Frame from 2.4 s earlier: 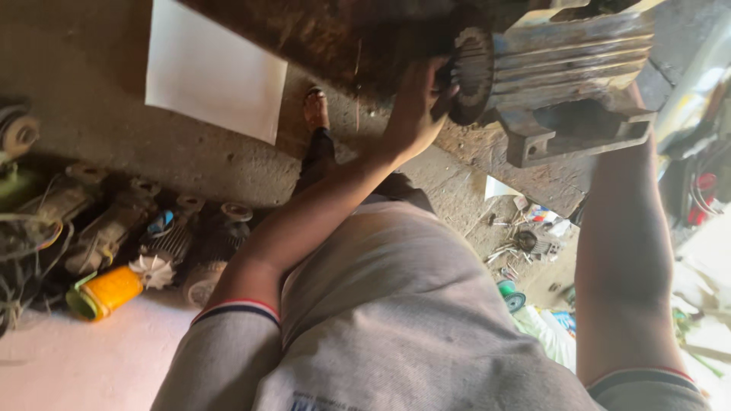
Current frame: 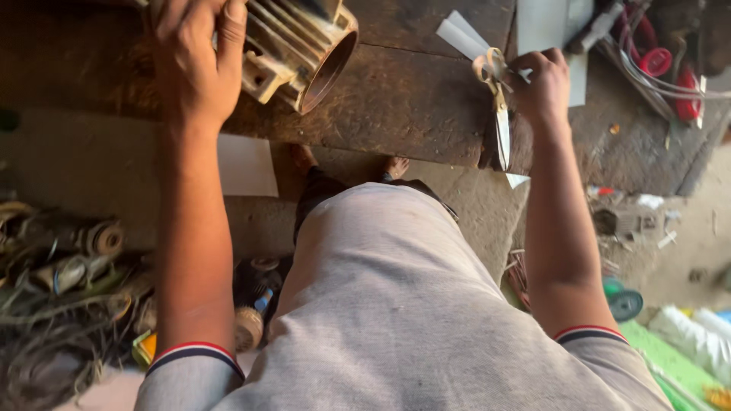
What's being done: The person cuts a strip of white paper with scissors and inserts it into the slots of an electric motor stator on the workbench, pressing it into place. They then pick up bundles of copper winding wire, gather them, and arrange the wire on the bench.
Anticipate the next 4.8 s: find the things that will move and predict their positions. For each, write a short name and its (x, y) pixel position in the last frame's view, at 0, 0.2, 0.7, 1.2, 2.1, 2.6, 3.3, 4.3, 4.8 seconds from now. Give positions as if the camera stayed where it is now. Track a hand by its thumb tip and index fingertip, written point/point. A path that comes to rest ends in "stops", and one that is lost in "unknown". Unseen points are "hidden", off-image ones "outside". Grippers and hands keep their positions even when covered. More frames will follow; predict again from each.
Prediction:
ribbed metal motor stator housing: (280, 40) (271, 43) (268, 26) stops
white paper strip: (474, 43) (476, 47) (505, 39) (485, 111) (399, 175) (429, 192) (463, 177) (491, 173) (463, 170)
left hand: (229, 10)/(234, 10) (218, 50)/(225, 41) (316, 113)/(319, 108) (463, 143)/(468, 115) (408, 159)/(417, 145) (431, 166)/(428, 157) (450, 179)/(445, 161) (482, 171)/(484, 162) (469, 160)/(474, 154)
right hand: (504, 77)/(510, 66) (502, 84)/(510, 62) (522, 69)/(535, 56) (507, 115)/(516, 100) (414, 174)/(434, 164) (438, 186)/(449, 172) (516, 176)/(519, 151) (498, 180)/(503, 170) (476, 166)/(486, 164)

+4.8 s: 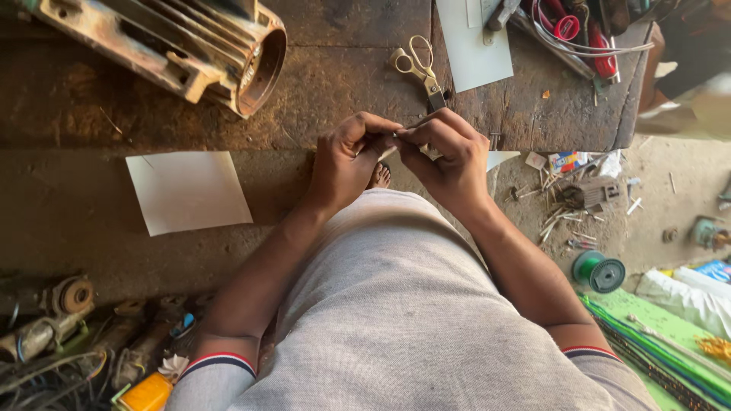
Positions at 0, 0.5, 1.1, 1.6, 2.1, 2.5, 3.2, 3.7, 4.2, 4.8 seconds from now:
white paper strip: (389, 147) (377, 146) (339, 73) (342, 86) (343, 84) (340, 83) (390, 108) (368, 95) (351, 84) (349, 85)
brass-handled scissors: (429, 82) (429, 82) (432, 79) (414, 119) (419, 121) (425, 98) (433, 110) (444, 108) (424, 118) (431, 94)
left hand: (394, 138)/(397, 130) (381, 131)/(379, 124) (389, 85)/(388, 87) (370, 125)/(383, 105) (368, 127)/(382, 109) (376, 112)/(388, 105) (394, 86)/(392, 85) (404, 63)/(400, 66) (379, 124)/(392, 102) (388, 113)/(395, 107)
right hand: (400, 142)/(409, 137) (391, 137)/(395, 130) (424, 89)/(442, 59) (401, 110)/(405, 100) (400, 115)/(402, 108) (406, 89)/(408, 92) (402, 100)/(402, 99) (424, 85)/(428, 90) (408, 112)/(414, 100) (420, 73)/(432, 71)

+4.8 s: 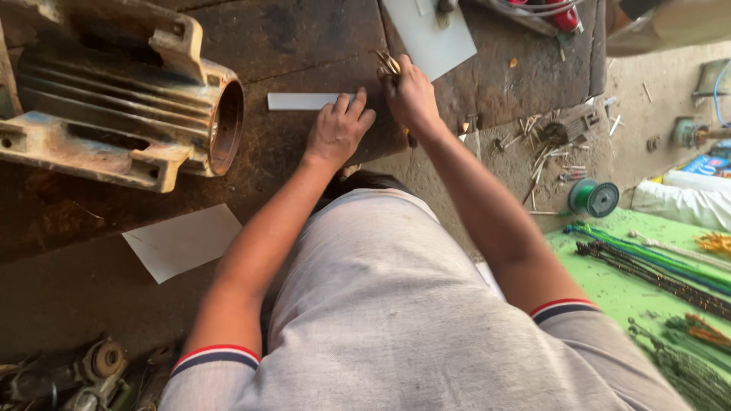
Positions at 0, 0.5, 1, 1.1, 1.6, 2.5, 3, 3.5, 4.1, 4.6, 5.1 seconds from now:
ribbed metal motor stator housing: (120, 100) (120, 100) (120, 100) (120, 100) (120, 100) (120, 100) (123, 116) (138, 112) (129, 64) (166, 59) (172, 60)
white paper strip: (314, 102) (331, 107) (281, 133) (261, 128) (296, 145) hidden hidden hidden hidden hidden hidden
left hand: (359, 119)/(365, 112) (312, 104)/(313, 92) (254, 173)/(243, 160) (243, 191)/(234, 182) (208, 212)/(204, 206) (174, 200)/(173, 198) (74, 169)/(53, 153) (84, 147)/(81, 123) (126, 139)/(118, 117) (155, 141)/(141, 117) (141, 102)/(150, 105)
right hand: (381, 70)/(393, 65) (338, 126)/(332, 85) (264, 142)/(257, 123) (245, 133)/(239, 117) (221, 125)/(216, 104) (229, 132)/(227, 121) (235, 134)/(228, 119) (263, 119)/(257, 106) (253, 60)/(251, 49) (283, 68)/(284, 57) (277, 73)/(272, 65)

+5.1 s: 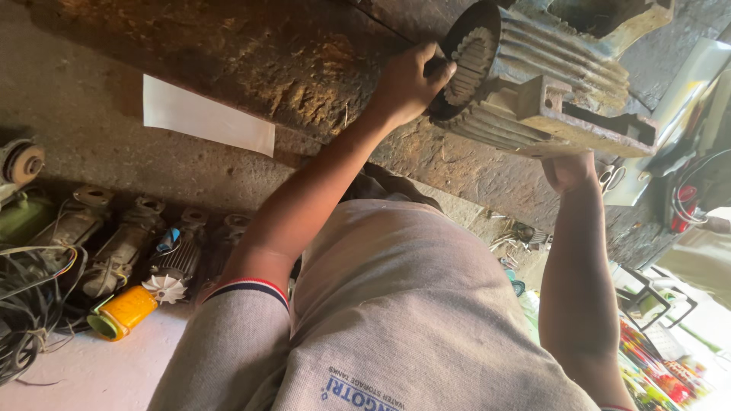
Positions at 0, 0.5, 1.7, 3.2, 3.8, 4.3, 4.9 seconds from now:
ribbed metal motor stator housing: (543, 86) (541, 82) (525, 84) (486, 81) stops
second white paper strip: hidden hidden hidden (584, 249) (578, 266) (612, 259) (606, 268)
left hand: (454, 66)/(442, 63) (445, 71)/(440, 77) (574, 150)/(549, 138) (581, 249)/(594, 245) (602, 265)/(609, 258) (609, 270)/(615, 269) (553, 247)/(573, 233)
right hand: (543, 128)/(540, 115) (548, 125)/(544, 115) (625, 151)/(642, 147) (595, 273)/(608, 267) (603, 258)/(614, 261) (611, 278)/(629, 276) (605, 263)/(617, 255)

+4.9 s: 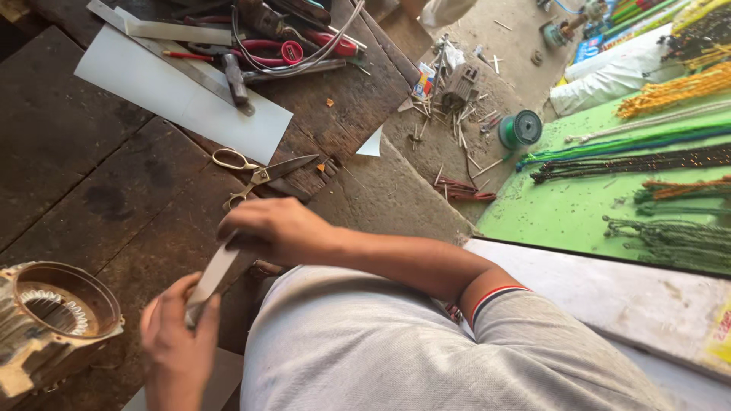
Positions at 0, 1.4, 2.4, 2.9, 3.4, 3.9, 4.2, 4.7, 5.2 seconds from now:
second white paper strip: (214, 274) (202, 290) (170, 241) (181, 221) (179, 216) (180, 218) (176, 221) (171, 226) (204, 195)
brass-handled scissors: (260, 175) (260, 175) (263, 173) (263, 166) (255, 182) (261, 199) (255, 190) (250, 178) (240, 170)
left hand: (210, 296)/(187, 281) (190, 287)/(184, 279) (222, 226)/(223, 221) (235, 233)/(229, 210) (235, 228)/(230, 208) (234, 229)/(230, 211) (232, 235)/(226, 211) (223, 222)/(225, 204) (227, 227)/(219, 232)
right hand: (230, 255)/(222, 241) (210, 289)/(199, 276) (271, 179)/(243, 161) (263, 175)/(249, 146) (245, 185)/(248, 174) (254, 202)/(243, 191) (242, 199)/(242, 187) (230, 183)/(235, 177) (211, 190)/(205, 184)

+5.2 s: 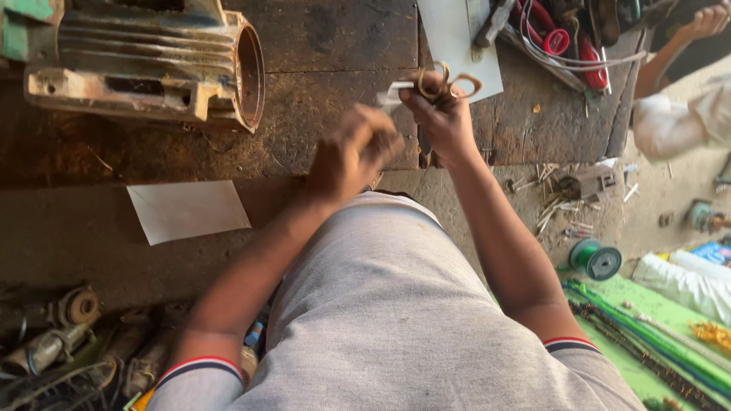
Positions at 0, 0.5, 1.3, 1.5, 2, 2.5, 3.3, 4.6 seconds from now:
ribbed metal motor stator housing: (148, 59) (148, 59) (148, 59) (148, 59) (148, 59) (148, 59) (148, 59) (188, 96)
second white paper strip: (395, 95) (311, 80) (326, 113) (323, 114) (332, 125) (293, 88) (284, 78) hidden
brass-handled scissors: (440, 103) (422, 103) (408, 105) (408, 82) (420, 86) stops
left hand: (400, 138)/(389, 135) (372, 83)/(369, 83) (371, 126)/(372, 118) (376, 117)/(385, 105) (313, 123)/(311, 116) (238, 190)/(231, 180) (226, 212)/(221, 206) (201, 226)/(197, 220)
right hand: (404, 96)/(404, 88) (399, 92)/(408, 83) (387, 101)/(384, 89) (392, 81)/(400, 63) (331, 140)/(322, 111) (251, 81)/(248, 67) stops

